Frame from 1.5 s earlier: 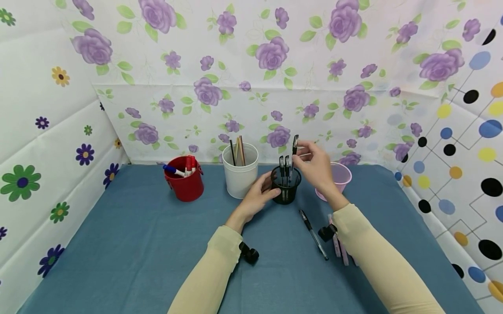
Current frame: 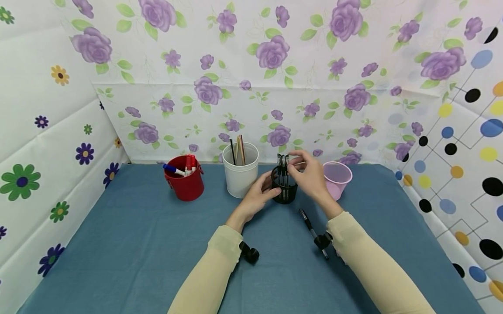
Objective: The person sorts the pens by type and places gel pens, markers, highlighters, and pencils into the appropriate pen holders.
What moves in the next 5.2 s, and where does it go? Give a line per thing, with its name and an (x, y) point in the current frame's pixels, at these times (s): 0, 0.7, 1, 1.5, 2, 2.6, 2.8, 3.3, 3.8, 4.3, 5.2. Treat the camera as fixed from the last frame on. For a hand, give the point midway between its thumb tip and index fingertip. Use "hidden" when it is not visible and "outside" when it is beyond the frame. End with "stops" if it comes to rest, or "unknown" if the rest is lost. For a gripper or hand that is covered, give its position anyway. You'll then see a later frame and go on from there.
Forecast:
black gel pen: (314, 233) (314, 233) (314, 233) (314, 233) (314, 233) (313, 232) (312, 231) (313, 231) (308, 218) (307, 202) (310, 164)
right hand: (284, 159) (298, 174) (303, 186) (302, 205) (302, 218) (303, 223) (304, 224) (303, 223) (300, 213) (301, 196) (307, 162)

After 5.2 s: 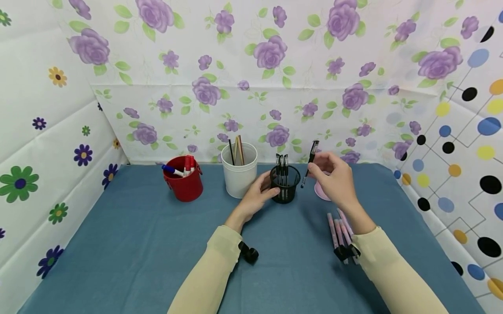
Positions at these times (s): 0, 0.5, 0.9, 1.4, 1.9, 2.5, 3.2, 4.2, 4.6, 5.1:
black gel pen: (309, 164) (304, 154) (297, 156) (295, 160) (292, 164) (287, 171) (293, 174) stops
right hand: (306, 161) (300, 151) (294, 152) (291, 158) (289, 161) (290, 162) (304, 166) (337, 181) (347, 187) (357, 193)

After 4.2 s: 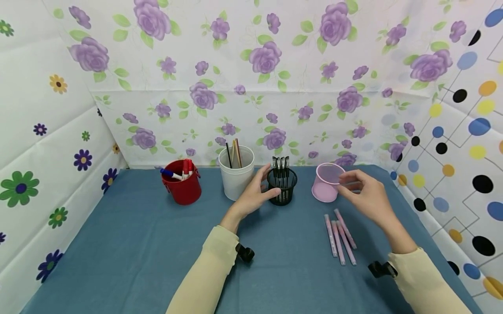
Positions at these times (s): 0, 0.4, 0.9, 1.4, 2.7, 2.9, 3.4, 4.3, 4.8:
left hand: (272, 174) (274, 173) (281, 172) (300, 175) (318, 177) stops
right hand: (333, 182) (343, 189) (353, 194) (354, 200) (357, 214) (356, 214) (354, 217) (340, 225) (328, 228)

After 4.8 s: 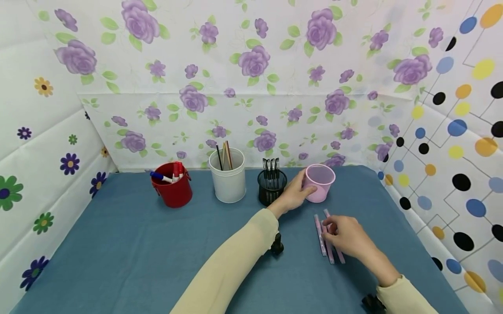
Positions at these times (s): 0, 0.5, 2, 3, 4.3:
pink highlighter: (320, 235) (318, 234) (340, 202) (346, 168) (330, 160)
right hand: (317, 227) (312, 230) (334, 197) (340, 163) (324, 159)

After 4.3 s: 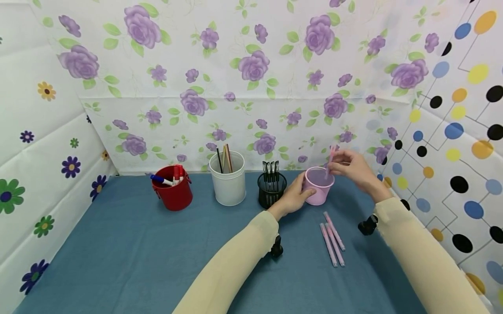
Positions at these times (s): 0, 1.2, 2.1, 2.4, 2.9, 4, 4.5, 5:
pink highlighter: (329, 163) (315, 183) stops
pink highlighter: (329, 244) (329, 244) (329, 244) (329, 244) (329, 244) (326, 239) (336, 217) (345, 203)
right hand: (324, 161) (330, 170) (333, 203) (329, 215) (322, 229) (315, 229) (327, 208) (338, 194)

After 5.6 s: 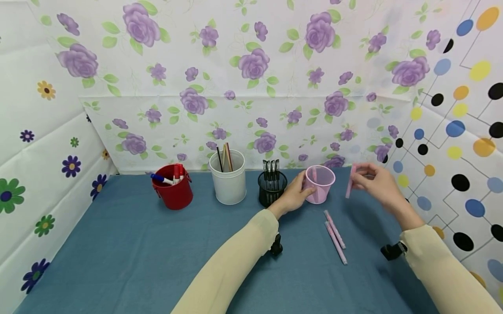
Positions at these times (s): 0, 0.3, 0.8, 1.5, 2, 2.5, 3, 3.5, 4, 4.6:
pink highlighter: (351, 181) (348, 168) (341, 155) (328, 166) (316, 182) stops
right hand: (346, 171) (344, 159) (335, 149) (322, 157) (321, 161) (329, 167) (336, 185) (332, 211) (326, 230) (321, 237)

